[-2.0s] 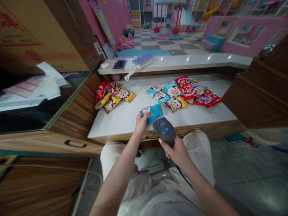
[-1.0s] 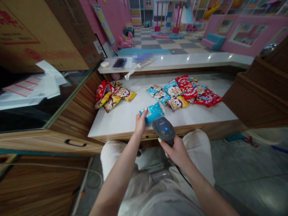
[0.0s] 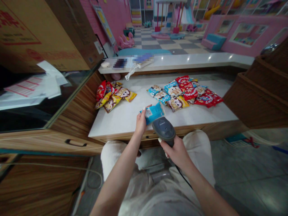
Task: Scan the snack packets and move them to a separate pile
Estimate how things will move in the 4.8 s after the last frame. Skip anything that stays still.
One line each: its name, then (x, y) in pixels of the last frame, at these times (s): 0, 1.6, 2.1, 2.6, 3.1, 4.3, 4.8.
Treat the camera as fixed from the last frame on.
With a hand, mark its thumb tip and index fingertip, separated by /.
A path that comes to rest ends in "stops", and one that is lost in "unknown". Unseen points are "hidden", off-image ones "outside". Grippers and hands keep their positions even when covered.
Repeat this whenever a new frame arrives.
handheld barcode scanner: (164, 130) hidden (171, 131) (170, 128) (170, 126) (173, 128) (179, 128)
blue snack packet: (154, 112) (116, 87) stops
blue snack packet: (154, 90) (152, 89) (147, 105) (151, 107) (151, 108) (134, 94) (110, 91)
left hand: (146, 107)/(151, 107) (153, 89)/(151, 88) (141, 105)/(144, 106) (149, 111)/(147, 108) (150, 111)/(148, 108) (132, 99)/(131, 95) (122, 91)/(119, 83)

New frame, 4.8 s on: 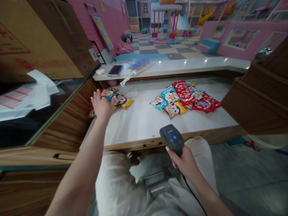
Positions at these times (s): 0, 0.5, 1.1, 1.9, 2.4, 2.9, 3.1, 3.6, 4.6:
handheld barcode scanner: (178, 138) (185, 138) (178, 140) (165, 141) (161, 139) (160, 140) (160, 140) (165, 141) (171, 141)
yellow snack packet: (175, 109) (179, 108) (151, 115) (147, 116) (147, 115) (147, 115) (148, 115) (132, 107) (98, 95)
left hand: (117, 99)/(113, 91) (178, 117)/(179, 108) (147, 115)/(151, 113) (144, 115)/(148, 115) (142, 116)/(147, 114) unknown

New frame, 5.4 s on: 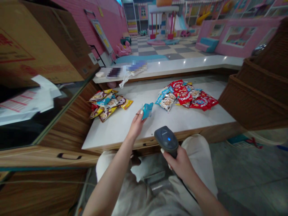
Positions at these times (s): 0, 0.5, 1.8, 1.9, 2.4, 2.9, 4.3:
handheld barcode scanner: (166, 140) (165, 139) (166, 140) (166, 140) (166, 139) (176, 137) (163, 136)
blue snack packet: (147, 110) (145, 116) (103, 118) (101, 118) stops
blue snack packet: (167, 100) (167, 100) (167, 100) (167, 100) (167, 100) (167, 97) (146, 119)
left hand: (143, 111)/(145, 109) (142, 115)/(144, 114) (111, 120)/(101, 113) (109, 120)/(98, 113) (119, 118)/(104, 111) (174, 107)/(166, 96) (143, 115)/(145, 115)
right hand: (164, 151)/(165, 154) (161, 151)/(164, 155) (160, 150)/(164, 155) (160, 151)/(164, 155) (161, 150)/(165, 154) (171, 148)/(175, 153) (160, 147)/(163, 151)

